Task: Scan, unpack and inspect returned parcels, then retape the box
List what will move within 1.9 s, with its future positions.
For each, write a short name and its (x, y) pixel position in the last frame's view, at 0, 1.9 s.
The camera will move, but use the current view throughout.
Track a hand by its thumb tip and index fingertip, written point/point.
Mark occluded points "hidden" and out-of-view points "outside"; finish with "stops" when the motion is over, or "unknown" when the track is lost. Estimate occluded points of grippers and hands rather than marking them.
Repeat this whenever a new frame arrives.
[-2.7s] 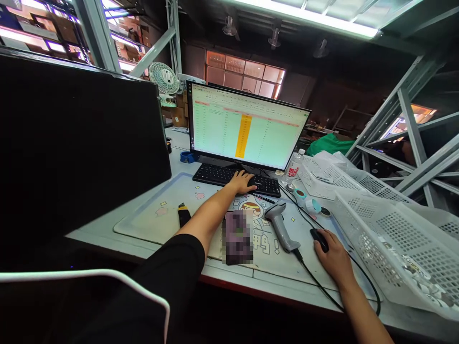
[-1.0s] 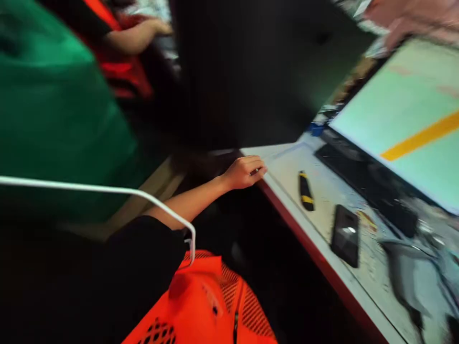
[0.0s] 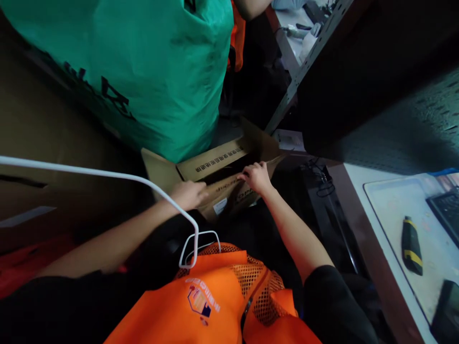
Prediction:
open brown cardboard box: (215, 174) (231, 207)
left hand: (208, 197)/(203, 193) (229, 169)/(232, 150)
right hand: (239, 173)/(243, 175) (250, 248)/(259, 244)

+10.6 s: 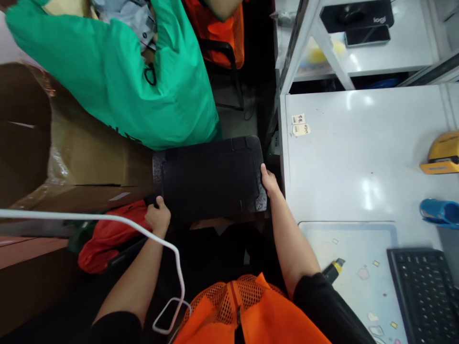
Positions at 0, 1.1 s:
black computer case: (209, 179) (222, 179)
open brown cardboard box: (219, 223) (221, 183)
left hand: (160, 198)/(158, 206) (192, 193)/(183, 188)
right hand: (261, 161)/(258, 168) (261, 177)/(273, 172)

